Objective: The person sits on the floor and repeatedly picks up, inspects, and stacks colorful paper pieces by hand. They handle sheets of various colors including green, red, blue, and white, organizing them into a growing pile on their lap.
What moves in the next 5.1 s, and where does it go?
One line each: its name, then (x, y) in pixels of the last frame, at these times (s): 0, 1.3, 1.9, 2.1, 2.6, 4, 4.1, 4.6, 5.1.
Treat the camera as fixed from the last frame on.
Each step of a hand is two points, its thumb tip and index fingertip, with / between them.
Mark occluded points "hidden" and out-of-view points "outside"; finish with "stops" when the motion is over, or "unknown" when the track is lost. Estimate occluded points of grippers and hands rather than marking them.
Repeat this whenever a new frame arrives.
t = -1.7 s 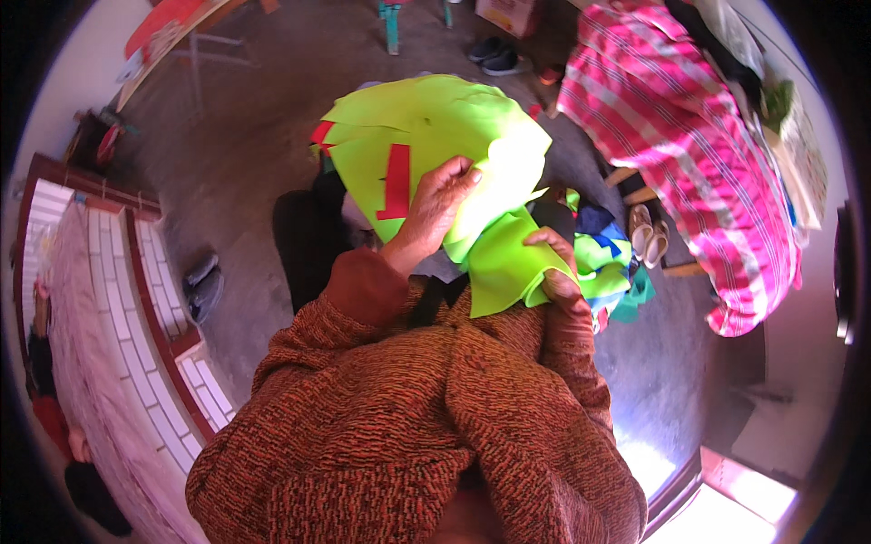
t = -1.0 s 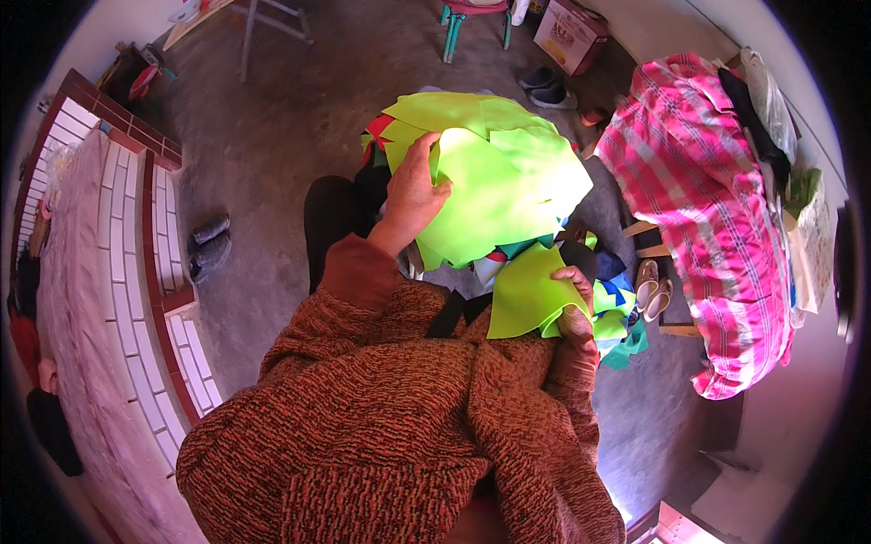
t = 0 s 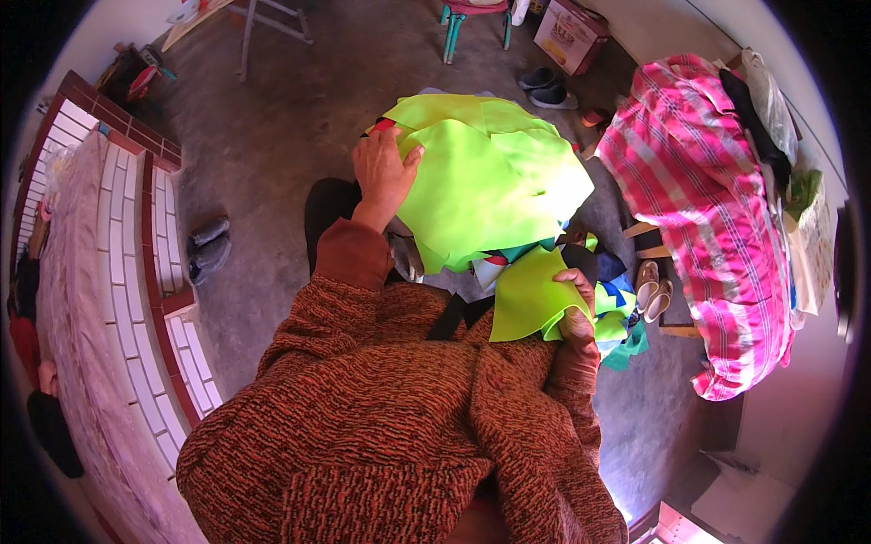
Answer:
neon green sheet: (456, 190) (427, 174) stops
neon green sheet: (531, 296) (536, 295) (552, 306) (554, 302) (558, 216) (526, 210) stops
left hand: (415, 150)/(401, 130) (486, 184)/(480, 144) (567, 311)/(582, 278) (561, 300)/(567, 284) (564, 179)/(571, 172) (513, 216)/(513, 172) (510, 214)/(512, 170) (555, 328)/(568, 281) (526, 274)/(538, 259)
right hand: (559, 281)/(558, 279) (563, 282)/(559, 279) (558, 283)/(558, 272) (555, 284)/(558, 269) (558, 279)/(569, 258) (565, 280)/(572, 263) (565, 277)/(570, 260) (568, 276)/(571, 265) (586, 274)/(575, 264)

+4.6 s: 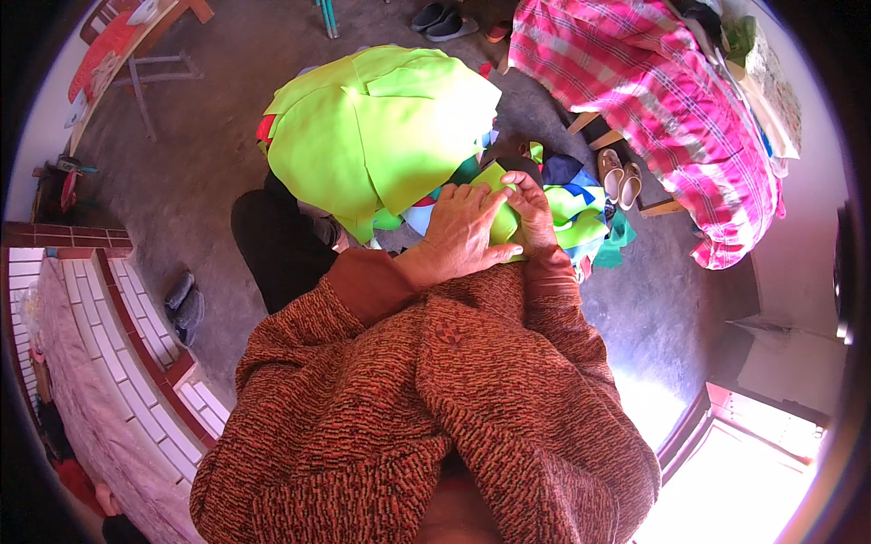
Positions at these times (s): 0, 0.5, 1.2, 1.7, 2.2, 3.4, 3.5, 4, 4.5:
neon green sheet: (498, 207) (485, 201) (460, 101) (447, 128) (439, 115) stops
left hand: (511, 248)/(505, 195) (461, 204)/(467, 184) (435, 70)/(445, 62) (447, 117)/(448, 81) (440, 113)/(445, 81) (439, 117)/(427, 86) (441, 118)/(424, 86) (437, 116)/(428, 83) (435, 118)/(419, 86)
right hand: (507, 189)/(506, 178) (524, 181)/(509, 175) (525, 191)/(520, 183) (531, 192)/(525, 184) (574, 223)/(570, 218) (558, 228)/(565, 228) (576, 232)/(581, 236) (566, 235)/(574, 242) (557, 220)/(574, 222)

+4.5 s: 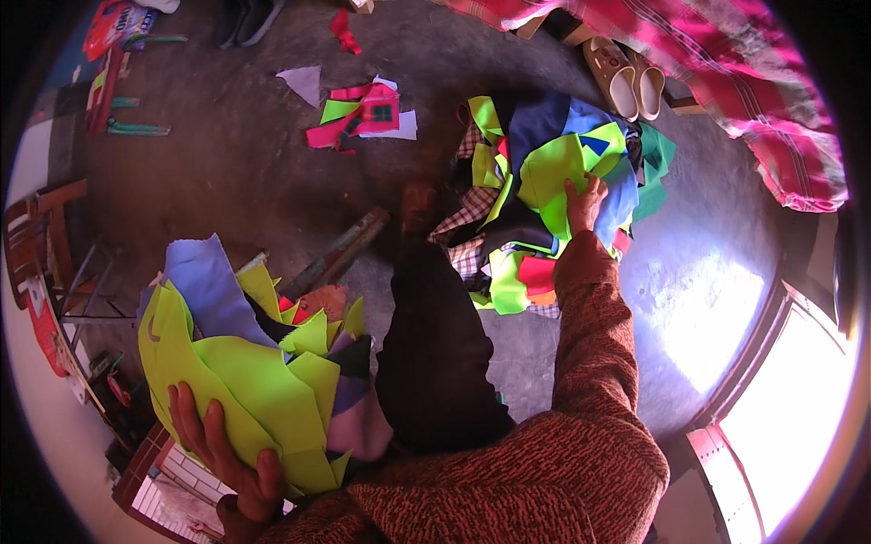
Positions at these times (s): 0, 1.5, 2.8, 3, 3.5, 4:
long neon green sheet: hidden hidden (422, 445) (425, 463) (418, 473) (355, 522)
dark blue piece: (593, 144) (536, 192) outside outside outside outside
neon green sheet: hidden hidden (502, 468) (498, 481) (489, 504) (476, 507)
left hand: (265, 454)/(211, 402) (267, 441)/(215, 395) (262, 426)/(209, 400) (348, 516)/(339, 477) (393, 467)/(410, 434) outside/(278, 530)
right hand: (564, 182)/(588, 173) (545, 205)/(551, 184) (501, 435)/(421, 446) (499, 475)/(426, 450) (502, 501)/(448, 473) (493, 508)/(455, 476)

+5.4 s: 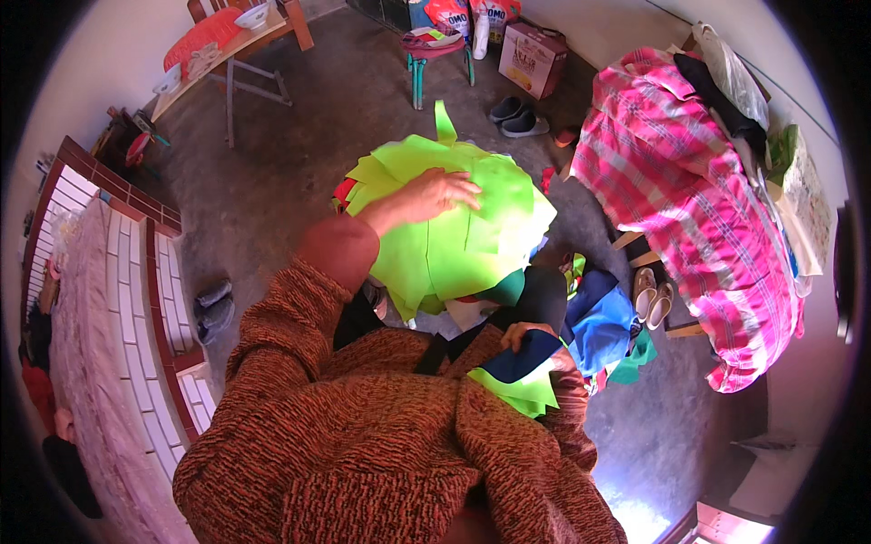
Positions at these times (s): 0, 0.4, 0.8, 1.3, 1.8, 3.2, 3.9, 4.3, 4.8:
long neon green sheet: (456, 190) (462, 205) (473, 211) stops
dark blue piece: hidden hidden (524, 353) (523, 330) (514, 320) (488, 128) (466, 167) stops
neon green sheet: hidden hidden (521, 390) (513, 373) (511, 371) hidden hidden (517, 354) (506, 325)
neon green sheet: hidden hidden hidden hidden hidden (512, 372) (509, 369) (511, 369) (514, 354)
left hand: (451, 201)/(477, 198) (448, 216)/(478, 209) (449, 215)/(474, 194) (457, 205)/(456, 172) (511, 321)/(510, 310) (466, 133)/(471, 124) (481, 232)/(486, 214) (515, 341)/(521, 320) (507, 315)/(513, 312)

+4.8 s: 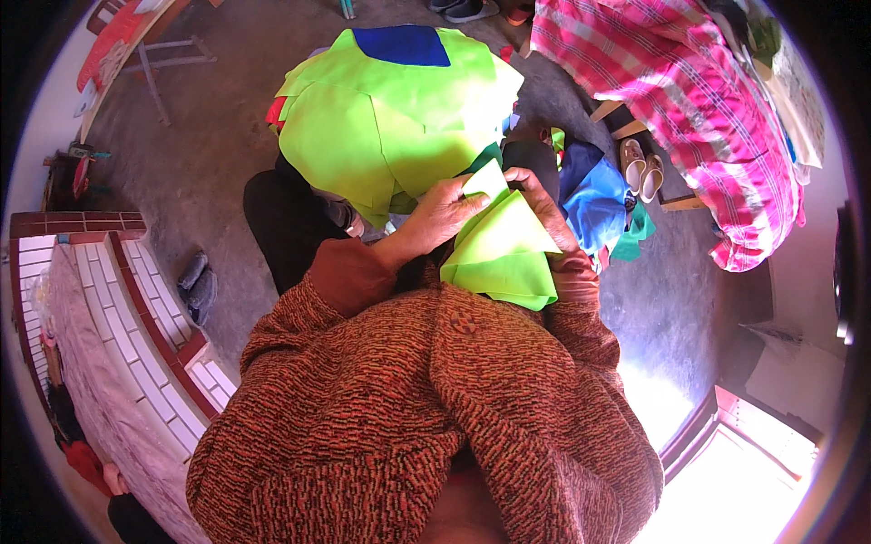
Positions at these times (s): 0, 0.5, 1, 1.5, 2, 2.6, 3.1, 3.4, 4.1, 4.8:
neon green sheet: (490, 211) (476, 202) (438, 169) (451, 65) (459, 83) (447, 88) (447, 88) (447, 88) (447, 88) hidden
neon green sheet: (506, 242) (498, 243) (501, 239) (499, 242) (499, 239) (505, 232) (521, 211) (515, 205) (459, 170) (405, 128)
neon green triangular sheet: hidden hidden hidden hidden hidden hidden (523, 251) (527, 250) (492, 228) (487, 218)
left hand: (488, 200)/(495, 194) (477, 183)/(485, 176) (414, 131)/(423, 118) (425, 31)/(435, 19) (424, 62)/(421, 50) (490, 196)/(487, 150) (505, 231)/(507, 183) (503, 231)/(505, 185) (444, 145)/(464, 151) (377, 98)/(399, 90)
right hand: (508, 216)/(502, 177) (505, 227)/(503, 209) (512, 226)/(508, 213) (509, 235)/(505, 216) (508, 232)/(506, 215) (516, 211)/(506, 202) (526, 200)/(515, 188) (521, 196)/(512, 183) (505, 206)/(500, 178) (506, 209)/(500, 201)

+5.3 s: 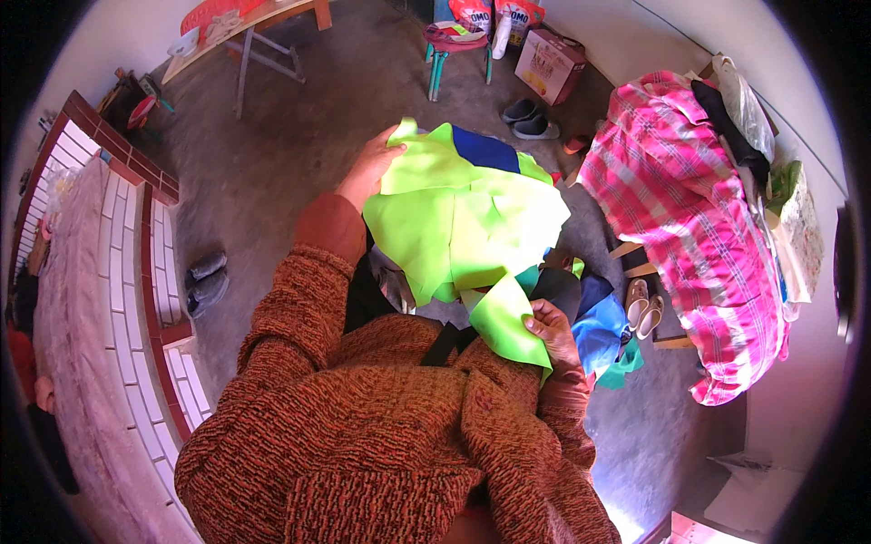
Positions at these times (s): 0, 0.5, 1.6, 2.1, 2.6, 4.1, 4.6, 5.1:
neon green triangular sheet: (509, 322) (509, 321) (514, 323) (498, 261) (500, 245) (509, 256) stops
black piece: hidden hidden hidden hidden hidden (541, 330) (544, 326) (585, 310)
left hand: (406, 145)/(404, 128) (399, 157)/(402, 128) (502, 309)/(499, 295) (481, 238)/(475, 227) (503, 231)/(510, 198) (503, 236)/(496, 201) (502, 238)/(495, 203) (501, 235)/(503, 202)
right hand: (527, 318)/(523, 311) (528, 317)/(524, 309) (530, 322)/(528, 305) (529, 287)/(532, 266) (554, 283)/(561, 274) (523, 335)/(534, 333) (541, 329)/(539, 328) (585, 347)/(585, 346)

